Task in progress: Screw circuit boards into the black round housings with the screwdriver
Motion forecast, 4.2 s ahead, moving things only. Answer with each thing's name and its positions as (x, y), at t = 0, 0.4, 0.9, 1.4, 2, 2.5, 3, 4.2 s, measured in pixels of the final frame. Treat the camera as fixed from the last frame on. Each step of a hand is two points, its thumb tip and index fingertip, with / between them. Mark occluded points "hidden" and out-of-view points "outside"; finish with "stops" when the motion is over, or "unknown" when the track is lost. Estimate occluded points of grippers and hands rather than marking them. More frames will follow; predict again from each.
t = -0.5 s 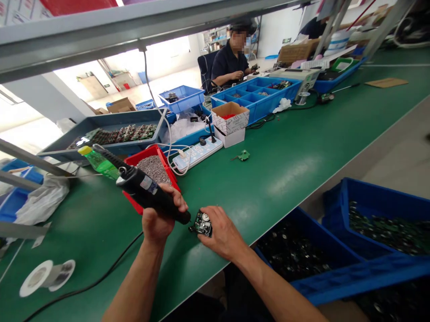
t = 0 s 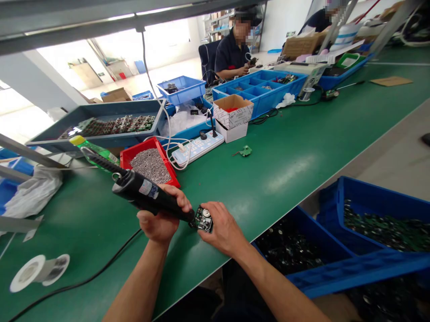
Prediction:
black electric screwdriver: (153, 196) (154, 198) (151, 201) (148, 200) (153, 210) (152, 204) (155, 203) (162, 203)
left hand: (135, 216)/(175, 196) (140, 220)/(177, 197) (143, 229)/(179, 203) (134, 228)/(176, 201) (150, 236)/(180, 207) (135, 235)/(181, 202) (142, 233)/(184, 203) (149, 235)/(187, 201)

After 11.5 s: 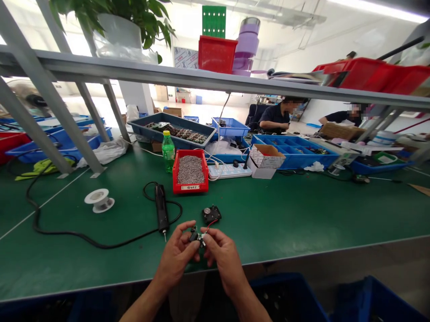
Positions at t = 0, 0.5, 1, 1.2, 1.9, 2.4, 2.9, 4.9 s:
black housing with white gear: (211, 215) (211, 215) (211, 215) (211, 215) (212, 225) (212, 224) (212, 223) (207, 233)
small circuit board with red wires: (198, 238) (205, 243) (205, 246) (198, 237) (211, 228) (212, 226) (212, 225) (206, 236)
left hand: (199, 241)/(196, 223) (192, 247)/(198, 247) (190, 250)/(199, 253) (188, 245)/(192, 244) (206, 234)/(209, 229) (209, 231)/(210, 228) (209, 231)/(210, 228) unknown
right hand: (208, 231)/(203, 229) (209, 232)/(206, 238) (214, 226)/(209, 235) (222, 212)/(220, 205) (212, 235)/(218, 212) (211, 235)/(218, 213) (212, 235)/(218, 214) (203, 248)/(202, 232)

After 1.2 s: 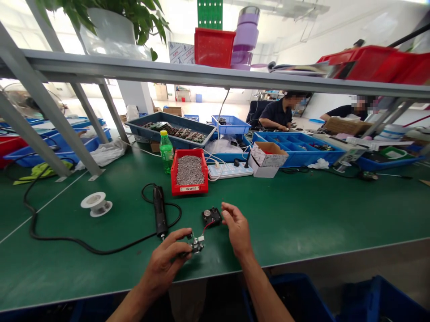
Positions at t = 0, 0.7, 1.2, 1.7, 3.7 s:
black housing with white gear: (212, 217) (212, 229) (211, 228) (212, 227) (207, 238)
small circuit board with red wires: (196, 243) (211, 233) (211, 230) (212, 229) (206, 241)
left hand: (186, 252)/(191, 251) (205, 239)/(209, 234) (208, 236)/(210, 232) (209, 235)/(210, 232) unknown
right hand: (222, 216)/(220, 208) (212, 239)/(218, 215) (211, 240)/(218, 216) (212, 240)/(218, 217) (202, 253)/(202, 237)

